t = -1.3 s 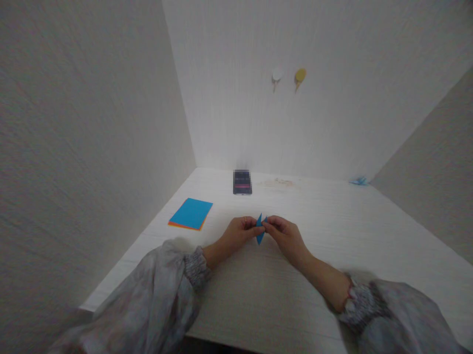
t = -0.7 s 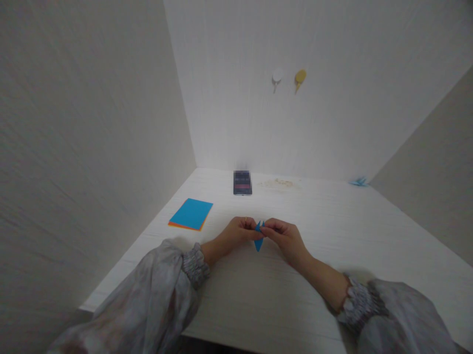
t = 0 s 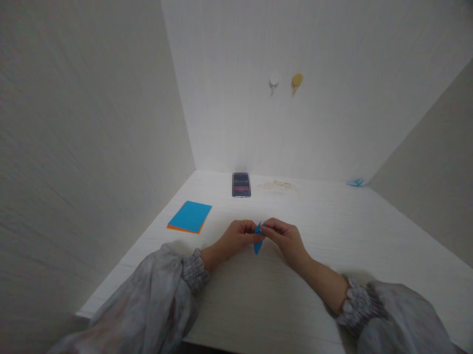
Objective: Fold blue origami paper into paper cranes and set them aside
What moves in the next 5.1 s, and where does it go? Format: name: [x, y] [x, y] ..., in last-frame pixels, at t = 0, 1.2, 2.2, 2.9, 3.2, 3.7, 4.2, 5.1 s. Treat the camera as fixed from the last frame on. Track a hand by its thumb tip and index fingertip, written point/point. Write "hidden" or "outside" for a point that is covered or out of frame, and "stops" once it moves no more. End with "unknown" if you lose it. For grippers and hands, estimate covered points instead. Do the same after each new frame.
blue origami paper crane: [258, 238] [258, 236] [260, 227] [260, 233] [260, 232] [259, 229] [257, 228] [258, 225]
left hand: [265, 237]/[261, 237] [263, 237]/[259, 237] [261, 231]/[256, 230] [262, 235]/[258, 233] [262, 233]/[259, 233] [259, 224]/[258, 226] [254, 218]/[259, 220] [258, 229]/[255, 211]
right hand: [263, 229]/[263, 232] [260, 229]/[265, 235] [262, 230]/[263, 233] [262, 226]/[267, 238] [265, 224]/[268, 237] [263, 225]/[264, 237] [262, 229]/[257, 225] [261, 230]/[259, 227]

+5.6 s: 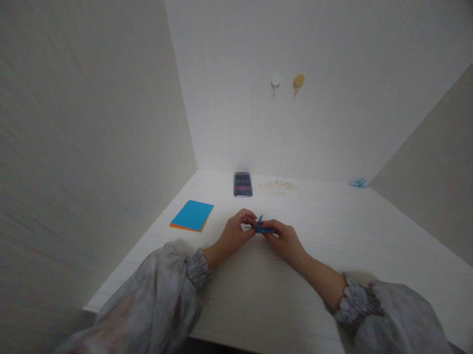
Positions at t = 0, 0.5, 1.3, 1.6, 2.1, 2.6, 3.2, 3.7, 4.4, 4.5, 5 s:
left hand: [256, 230]/[256, 219] [257, 230]/[260, 222] [261, 222]/[262, 223] [262, 225]/[261, 224] [265, 230]/[262, 231] [265, 231]/[262, 232] [262, 227]/[257, 230] [258, 224]/[267, 218] [260, 222]/[258, 216] [260, 222]/[255, 213] [263, 227]/[261, 224]
right hand: [264, 232]/[258, 227] [266, 230]/[258, 223] [265, 228]/[265, 229] [264, 229]/[264, 231] [265, 227]/[267, 232] [268, 224]/[269, 233] [276, 217]/[274, 225] [263, 227]/[260, 222] [266, 226]/[262, 222] [265, 226]/[261, 223] [267, 226]/[262, 226]

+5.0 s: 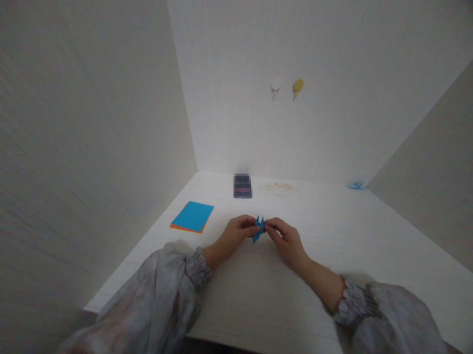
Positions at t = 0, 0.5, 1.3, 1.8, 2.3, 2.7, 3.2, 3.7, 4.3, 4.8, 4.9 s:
left hand: [262, 228]/[261, 225] [263, 231]/[263, 229] [262, 229]/[260, 227] [263, 230]/[261, 228] [265, 235]/[263, 233] [265, 234]/[263, 235] [265, 234]/[263, 234] [264, 233]/[263, 231] [263, 230]/[262, 228] stops
right hand: [267, 228]/[262, 228] [267, 229]/[263, 221] [266, 230]/[265, 217] [264, 230]/[263, 220] [267, 228]/[263, 220] [267, 229]/[264, 226] stops

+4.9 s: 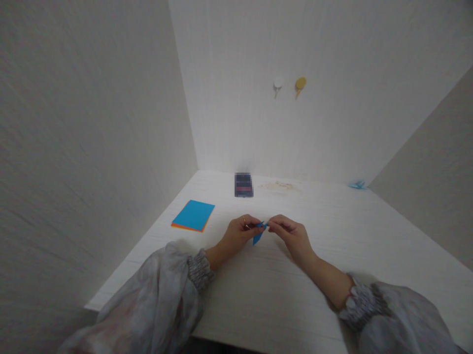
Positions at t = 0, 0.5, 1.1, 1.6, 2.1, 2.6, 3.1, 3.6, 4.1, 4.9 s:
left hand: [265, 230]/[261, 228] [261, 227]/[261, 228] [263, 230]/[264, 231] [265, 230]/[263, 230] [265, 230]/[262, 229] [265, 230]/[262, 229] [266, 229]/[262, 229] [265, 229]/[262, 229] [266, 231]/[263, 229] [262, 225]/[254, 218]

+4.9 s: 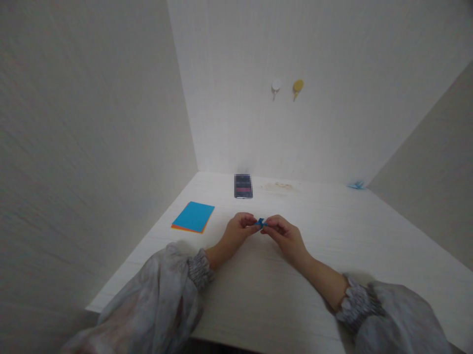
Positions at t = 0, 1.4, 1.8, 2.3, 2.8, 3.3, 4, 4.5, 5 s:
blue origami paper crane: [261, 223] [264, 236] [266, 234] [265, 241] [265, 238] [264, 237] stops
left hand: [261, 226]/[253, 219] [264, 235]/[260, 236] [266, 238]/[263, 229] [266, 243]/[262, 236] [265, 240]/[264, 237] stops
right hand: [265, 229]/[266, 229] [266, 234]/[267, 240] [267, 232]/[269, 239] [267, 231]/[269, 240] [272, 225]/[266, 229] [269, 235]/[262, 228] [269, 231]/[261, 234] [270, 229]/[263, 232] [271, 226]/[265, 229]

